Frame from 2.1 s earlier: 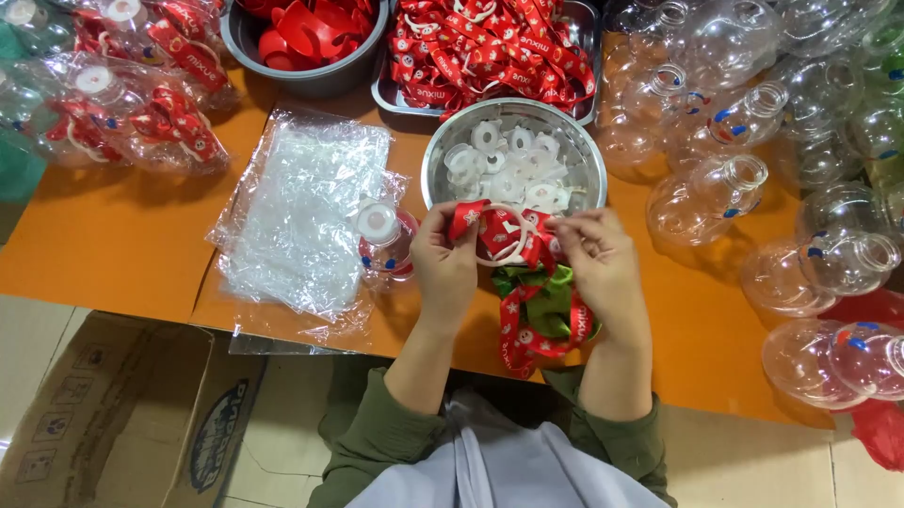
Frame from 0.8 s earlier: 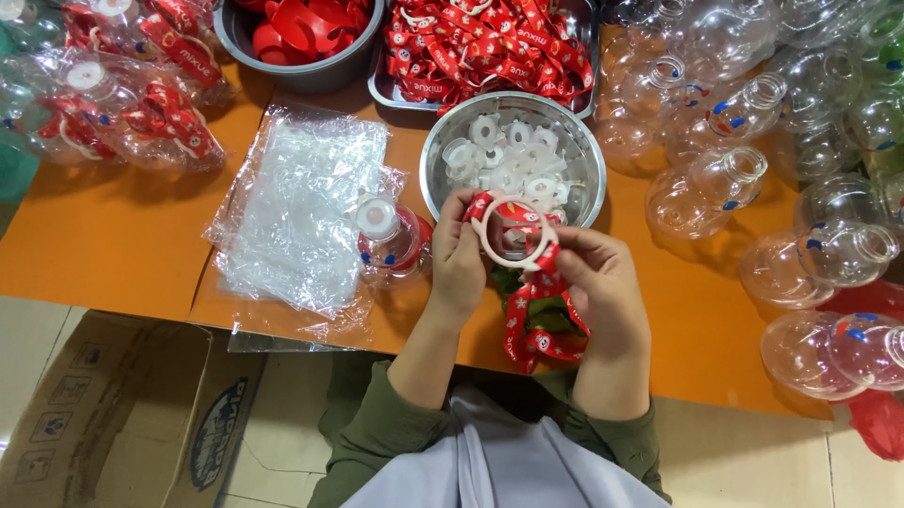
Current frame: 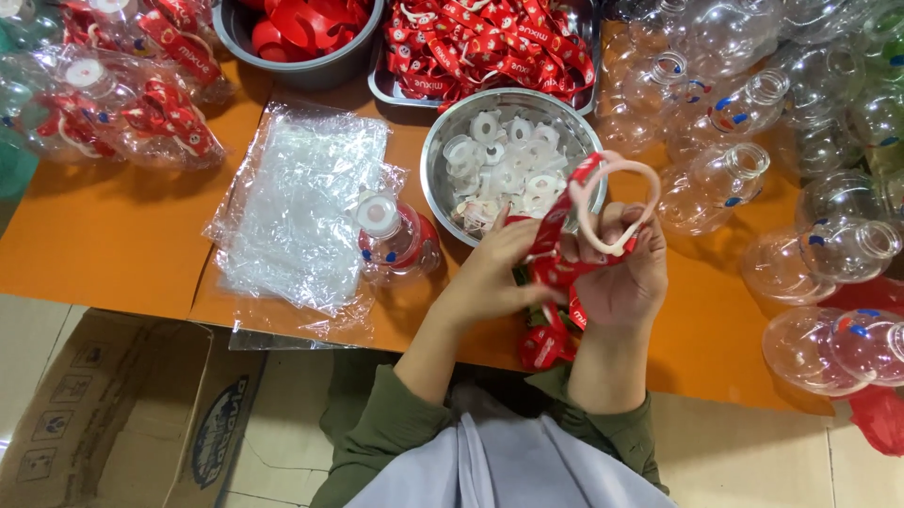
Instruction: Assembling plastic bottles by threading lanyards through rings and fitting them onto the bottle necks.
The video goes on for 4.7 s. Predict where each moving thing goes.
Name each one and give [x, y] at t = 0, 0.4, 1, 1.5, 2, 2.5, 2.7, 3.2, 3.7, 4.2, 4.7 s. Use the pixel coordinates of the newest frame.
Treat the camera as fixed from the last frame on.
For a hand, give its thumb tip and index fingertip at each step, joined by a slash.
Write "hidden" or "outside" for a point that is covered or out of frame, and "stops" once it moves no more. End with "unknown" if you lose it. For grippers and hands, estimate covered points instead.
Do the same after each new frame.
red printed lanyard with white ring: [562, 247] [556, 245] [542, 255] [520, 260] [527, 257] [514, 263] [510, 263] [503, 236] [500, 222] [506, 210] [501, 211]
left hand: [572, 308]/[565, 241] [538, 260]/[542, 233] [557, 265]/[499, 161] [503, 216]/[516, 185] [524, 231]/[522, 219] [522, 220]/[516, 211] [528, 227]/[517, 206] [479, 171]/[513, 173] [446, 151]/[481, 143] [445, 166]/[472, 154] [428, 168]/[457, 151]
right hand: [645, 233]/[628, 214] [648, 205]/[629, 184] [596, 224]/[574, 213] [537, 230]/[537, 217] [550, 232]/[552, 225] [524, 228]/[521, 230] [518, 225]/[513, 240] [501, 256]/[497, 256] [528, 277]/[531, 274] [534, 240]/[541, 234] [564, 235]/[559, 229]

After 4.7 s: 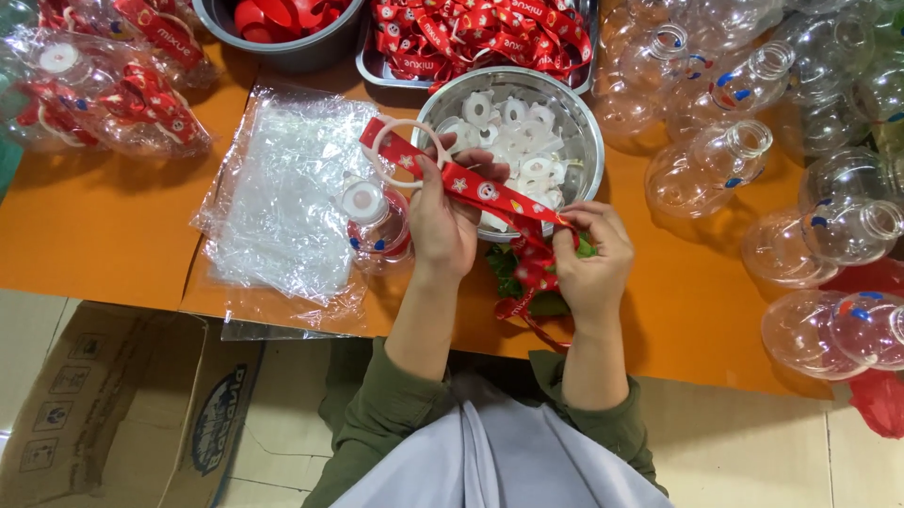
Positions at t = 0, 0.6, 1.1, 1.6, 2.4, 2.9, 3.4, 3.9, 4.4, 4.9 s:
red printed lanyard with white ring: [497, 200] [516, 211] [491, 203] [483, 216] [458, 214] [502, 246] [472, 239] [456, 224] [479, 196] [475, 213]
left hand: [420, 158]/[451, 139] [415, 161]/[445, 143] [416, 153]/[445, 128] [426, 156]/[463, 133] [353, 172]/[396, 132] [492, 182]/[514, 191] [447, 203]/[475, 208] [400, 189]/[444, 184] [448, 177]/[467, 153] [425, 176]/[461, 148]
right hand: [563, 224]/[558, 218] [617, 248]/[632, 216] [546, 309]/[542, 278] [525, 243]/[518, 236] [611, 224]/[620, 214] [581, 228]/[572, 230] [578, 224]/[572, 203] [603, 222]/[604, 209] [642, 204]/[631, 212] [614, 242]/[629, 207]

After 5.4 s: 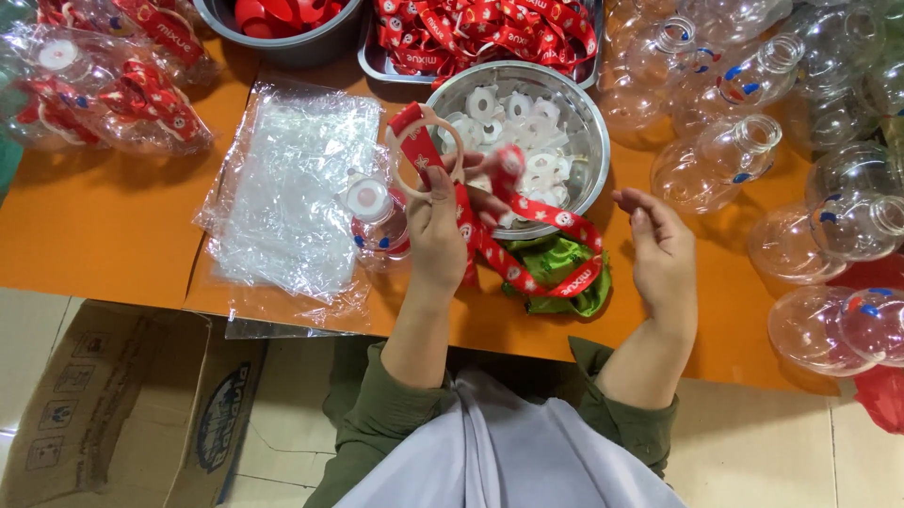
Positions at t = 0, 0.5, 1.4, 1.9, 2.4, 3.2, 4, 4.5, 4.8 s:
red printed lanyard with white ring: [477, 219] [485, 221] [489, 225] [521, 235] [517, 224] [506, 256] [524, 230] [524, 227] [527, 220]
left hand: [428, 170]/[480, 154] [435, 165]/[508, 151] [460, 179]/[522, 193] [516, 220]/[513, 274] [510, 230]/[536, 244] [498, 221]/[523, 187] [523, 259]/[540, 231] [527, 289]/[527, 287] [523, 246]/[502, 188]
right hand: [640, 217]/[625, 191] [526, 226]/[523, 198] [555, 227]/[535, 211] [541, 186]/[530, 181] [551, 153]/[543, 151] [521, 237]/[523, 221] [560, 176]/[564, 175] [557, 137]/[561, 140] [555, 155]/[561, 151]

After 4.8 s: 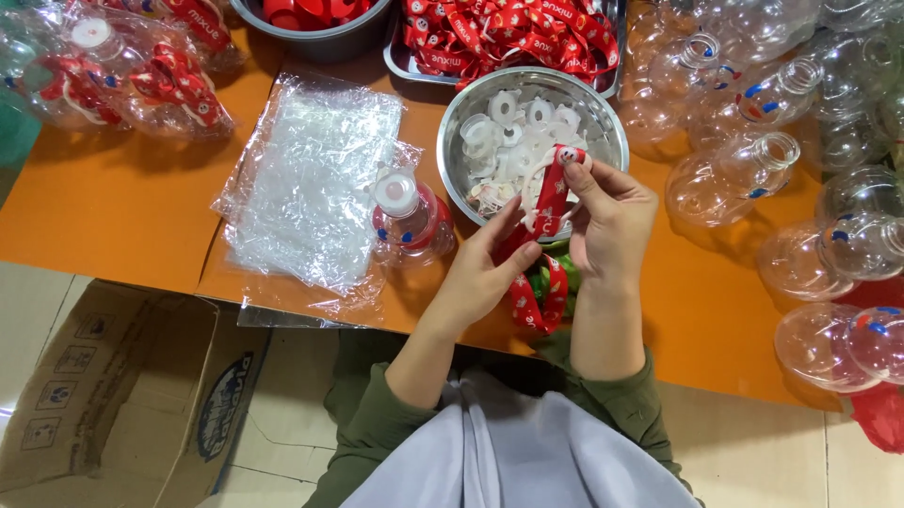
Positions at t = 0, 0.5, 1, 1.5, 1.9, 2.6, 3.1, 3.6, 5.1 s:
red printed lanyard with white ring: [542, 223] [522, 240] [517, 232] [524, 242] [536, 233] [547, 206] [542, 214] [552, 212] [563, 221]
left hand: [538, 247]/[519, 190] [521, 212]/[522, 192] [493, 195]/[510, 186] [511, 215]/[517, 173] [540, 242]/[540, 203] [527, 245]/[528, 243] [520, 223]/[517, 216] [503, 225]/[502, 212] [502, 236]/[502, 232]
right hand: [573, 161]/[578, 158] [530, 206]/[557, 206] [525, 218]/[518, 227] [531, 226]/[538, 194] [546, 197]/[554, 190] [567, 148]/[572, 147] [557, 179]/[563, 171] [594, 171]/[601, 166] [612, 183]/[623, 171]

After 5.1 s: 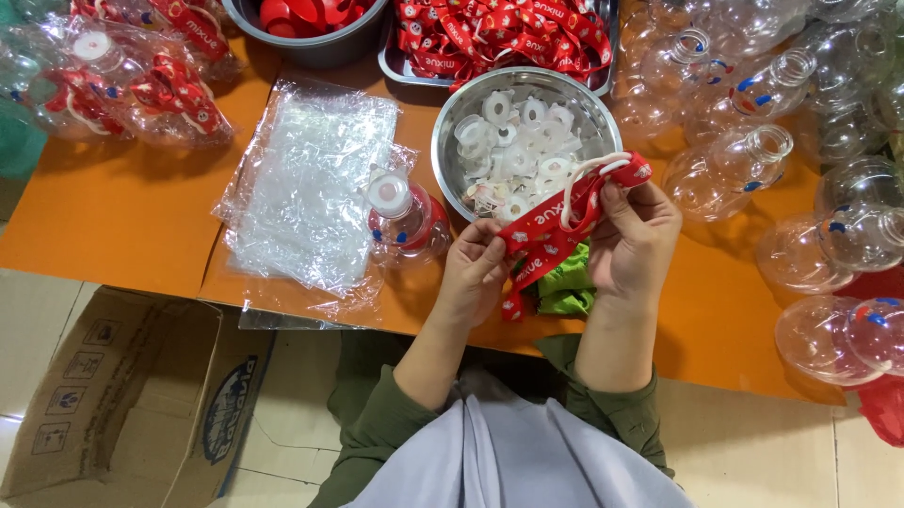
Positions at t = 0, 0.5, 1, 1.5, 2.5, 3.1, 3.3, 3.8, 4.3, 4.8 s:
left hand: [499, 238]/[499, 234] [510, 222]/[528, 195] [553, 233]/[551, 208] [526, 232]/[544, 242] [549, 260]/[548, 275] [564, 247]/[554, 232] [562, 244]/[534, 202] [521, 218]/[531, 196] [552, 232]/[552, 225] [542, 227]/[545, 221]
right hand: [606, 183]/[617, 171] [575, 194]/[582, 182] [565, 179]/[577, 168] [566, 171]/[577, 154] [561, 174]/[568, 160] [563, 171]/[570, 157] [568, 169]/[575, 155] [567, 174]/[576, 154] [579, 182]/[584, 165] [563, 181]/[571, 163]

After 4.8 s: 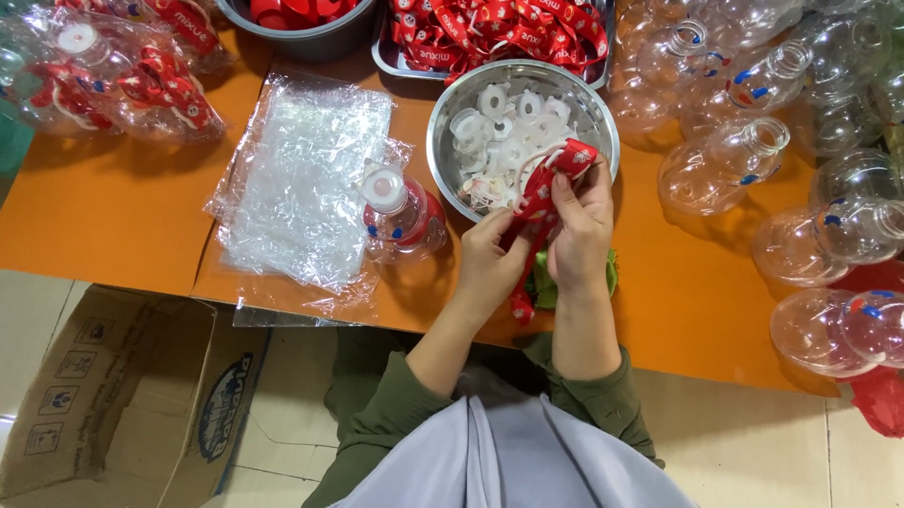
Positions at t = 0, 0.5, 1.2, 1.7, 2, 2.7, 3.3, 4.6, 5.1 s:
red printed lanyard with white ring: [542, 200] [531, 212] [541, 222] [514, 235] [520, 234] [507, 187] [503, 194] [494, 199] [494, 199]
left hand: [536, 220]/[539, 214] [517, 218]/[527, 219] [550, 239]/[544, 219] [502, 206]/[512, 192] [517, 212]/[510, 185] [493, 164]/[479, 141] [486, 164]/[470, 144] [479, 167]/[460, 147] [481, 165]/[462, 146]
right hand: [557, 174]/[565, 156] [546, 180]/[562, 161] [565, 187]/[578, 177] [521, 225]/[515, 233] [532, 225]/[518, 228] [537, 244]/[542, 226] [521, 273]/[539, 236] [536, 276]/[520, 274] [511, 290]/[522, 292]

